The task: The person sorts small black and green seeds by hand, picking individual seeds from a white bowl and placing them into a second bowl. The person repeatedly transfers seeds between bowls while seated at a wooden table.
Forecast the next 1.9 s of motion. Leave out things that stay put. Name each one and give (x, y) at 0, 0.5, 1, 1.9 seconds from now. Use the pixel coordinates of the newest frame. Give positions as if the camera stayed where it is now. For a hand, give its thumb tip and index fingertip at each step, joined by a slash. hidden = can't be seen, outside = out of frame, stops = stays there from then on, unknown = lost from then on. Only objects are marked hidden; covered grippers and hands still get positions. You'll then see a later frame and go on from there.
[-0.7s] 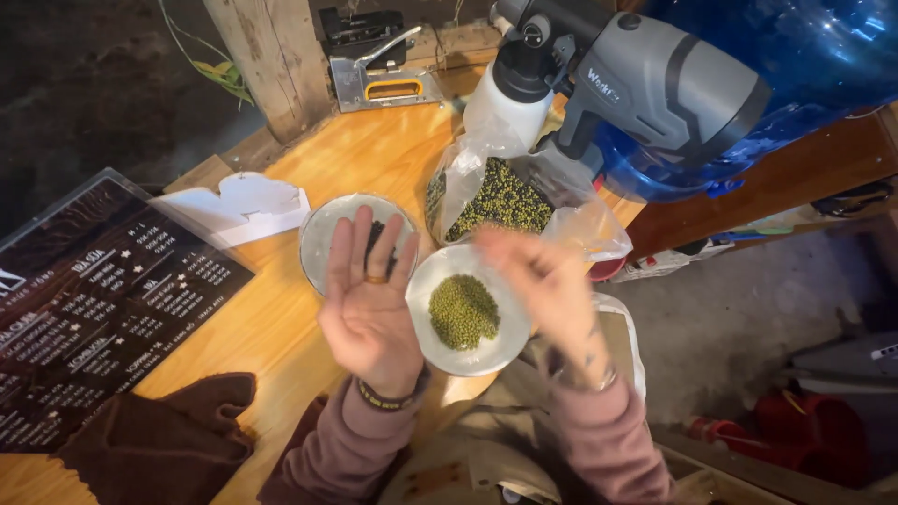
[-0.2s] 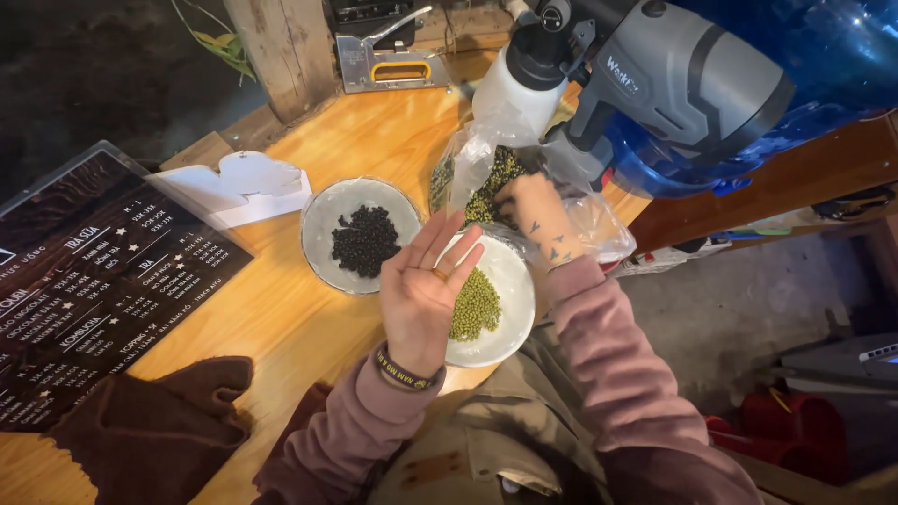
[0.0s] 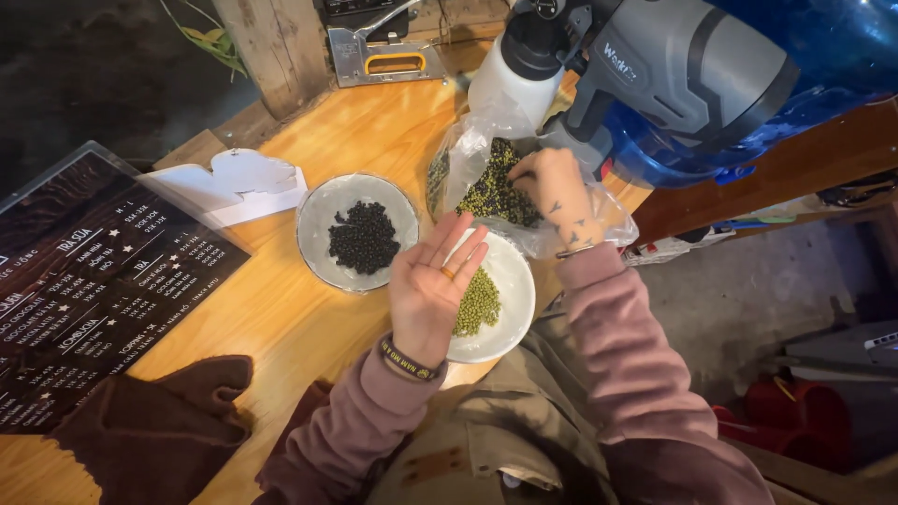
left hand: (419, 246)/(453, 216) (479, 250)/(539, 247) (483, 255)/(537, 243) (457, 250)/(528, 239)
right hand: (512, 183)/(506, 176) (487, 307)/(477, 315) (494, 314)/(484, 305) (502, 275)/(498, 271)

